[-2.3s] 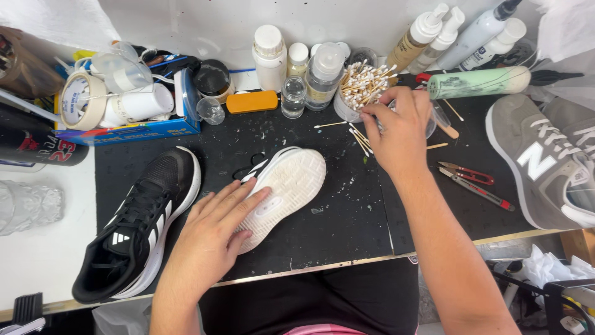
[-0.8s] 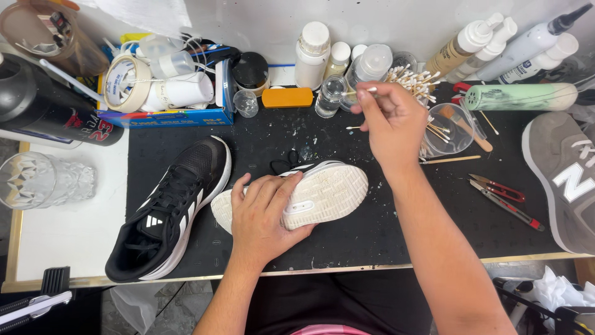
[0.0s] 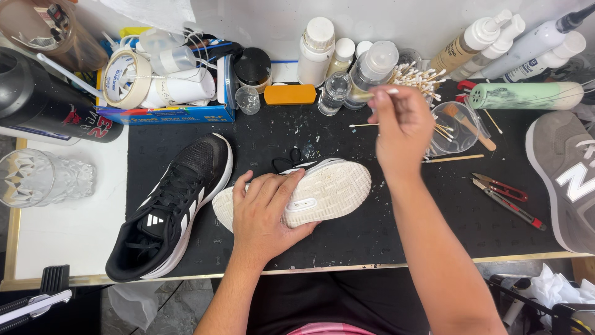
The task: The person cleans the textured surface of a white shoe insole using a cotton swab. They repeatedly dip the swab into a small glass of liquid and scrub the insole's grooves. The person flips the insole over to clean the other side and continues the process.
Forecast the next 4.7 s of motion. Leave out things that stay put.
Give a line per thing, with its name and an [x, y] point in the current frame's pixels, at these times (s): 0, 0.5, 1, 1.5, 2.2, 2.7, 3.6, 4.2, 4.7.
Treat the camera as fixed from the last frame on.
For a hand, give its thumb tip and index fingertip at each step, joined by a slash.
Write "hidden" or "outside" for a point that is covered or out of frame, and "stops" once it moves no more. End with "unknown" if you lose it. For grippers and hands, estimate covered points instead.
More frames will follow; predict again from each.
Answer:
wooden cotton swab: [377, 93] [373, 182] [372, 179] [369, 178] [364, 180] [362, 184] stops
right hand: [381, 95]/[382, 93] [378, 184]/[386, 179] [370, 182]/[378, 175] [368, 182]/[376, 174] [365, 183]/[372, 174] [365, 184]/[373, 176] [358, 189]/[364, 179] stops

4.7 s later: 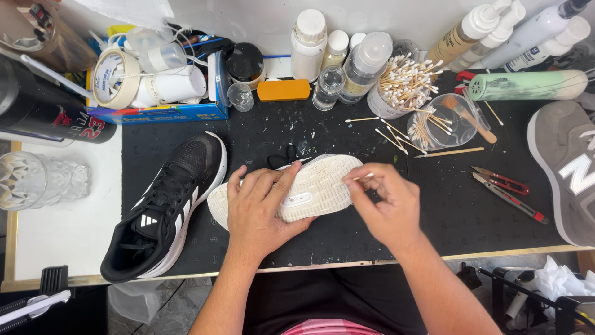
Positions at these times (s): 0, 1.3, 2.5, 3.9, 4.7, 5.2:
wooden cotton swab: [354, 180] [375, 107] [372, 178] [363, 183] [363, 185] [367, 178]
right hand: [353, 180]/[359, 171] [380, 112]/[376, 108] [373, 180]/[374, 173] [367, 182]/[369, 175] stops

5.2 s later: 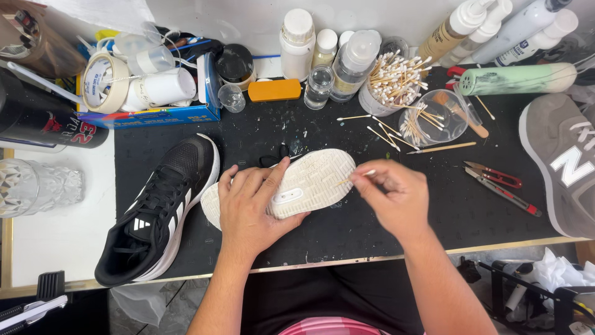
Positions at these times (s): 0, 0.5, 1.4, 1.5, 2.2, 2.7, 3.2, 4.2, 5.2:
black sneaker with white textured sole: [279, 190] [278, 190] [277, 188] [278, 188] [278, 182] [278, 182] [280, 190] [294, 179] [295, 177]
wooden cotton swab: [357, 176] [361, 170] [332, 81] [330, 71] hidden hidden [354, 150] [348, 175] [349, 176]
left hand: [306, 215]/[287, 161] [307, 214]/[287, 161] [306, 209]/[286, 156] [305, 209]/[287, 156] [305, 205]/[284, 152] [306, 204]/[286, 148] [319, 206]/[304, 142] [323, 205]/[323, 139] [326, 204]/[322, 136]
right hand: [356, 179]/[358, 172] [357, 174]/[358, 168] [333, 83]/[338, 78] [333, 76]/[335, 71] [324, 70]/[315, 52] [324, 72]/[321, 61] [359, 155]/[353, 147] [351, 184]/[351, 174] [348, 184]/[348, 175]

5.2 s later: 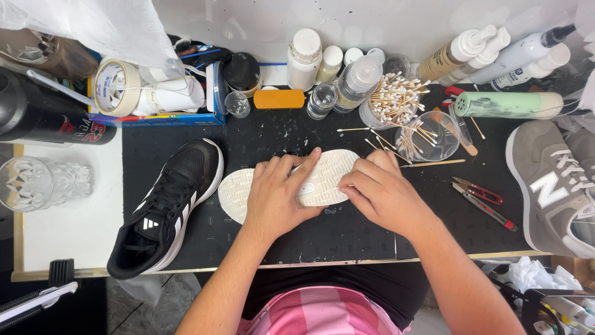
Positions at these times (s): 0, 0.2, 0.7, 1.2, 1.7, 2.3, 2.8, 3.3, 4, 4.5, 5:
wooden cotton swab: [342, 188] hidden hidden hidden hidden [394, 192] [383, 164] [341, 92] [344, 135] [346, 167] [343, 168]
left hand: [320, 211]/[319, 149] [320, 211]/[319, 148] [321, 210]/[319, 148] [322, 211]/[318, 149] [322, 213]/[318, 149] [318, 215]/[315, 152] [324, 218]/[314, 154] [316, 217]/[308, 167] [319, 219]/[310, 163] stops
right hand: [342, 195]/[342, 187] [339, 197]/[339, 190] [340, 197]/[340, 189] [340, 197]/[342, 190] [346, 195]/[348, 190] [387, 195]/[387, 190] [383, 167]/[383, 160] [346, 97]/[345, 92] [338, 94]/[338, 92] [355, 166]/[351, 162] [348, 172]/[351, 164]

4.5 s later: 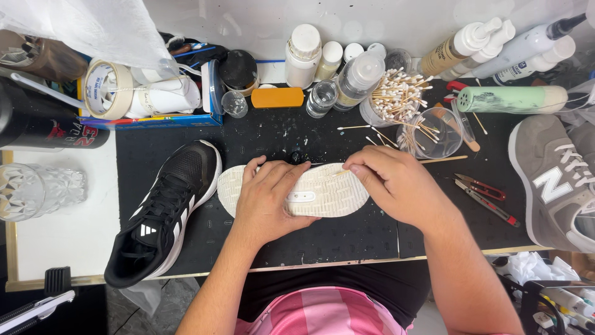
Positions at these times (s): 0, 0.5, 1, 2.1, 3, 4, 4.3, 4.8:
wooden cotton swab: [346, 169] [342, 170] [342, 171] [347, 171] [344, 172] hidden hidden [389, 195]
right hand: [355, 168]/[351, 164] [348, 175]/[350, 166] [347, 177]/[349, 169] [351, 176]/[352, 169] [355, 179]/[350, 170] [356, 179]/[346, 166] [358, 177]/[351, 166] [385, 197]/[387, 193]

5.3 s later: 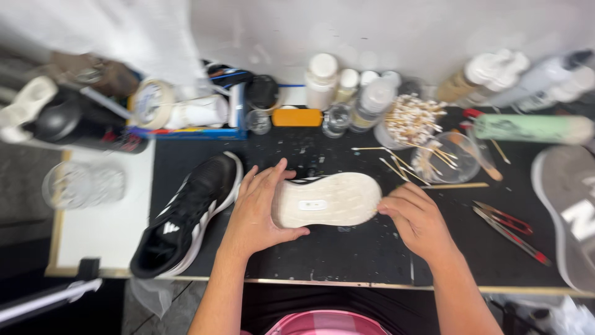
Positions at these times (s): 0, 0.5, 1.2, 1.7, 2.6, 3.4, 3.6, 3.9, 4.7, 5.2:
black sneaker with white textured sole: [311, 201] [320, 201] [328, 201] [327, 198] [329, 198] [316, 199] stops
wooden cotton swab: [381, 210] [393, 197] [350, 201] [332, 198] [427, 193] [434, 146] [433, 142] hidden hidden hidden
small bunch of loose cotton swabs: [397, 167] [397, 167] [397, 167] [397, 167] [397, 167] [397, 167] [397, 167] [397, 167] [395, 165] [393, 185]
left hand: [305, 234]/[282, 158] [290, 237]/[256, 163] [298, 236]/[273, 161] [297, 236]/[273, 155] [294, 232]/[281, 163] [339, 229]/[328, 173] stops
right hand: [384, 211]/[382, 205] [385, 199]/[385, 197] [351, 203]/[352, 196] [342, 203]/[332, 192] [428, 199]/[432, 196] [420, 144]/[437, 139] [417, 141]/[430, 136] [413, 139]/[424, 139] [395, 183]/[405, 163] [406, 193]/[408, 188]

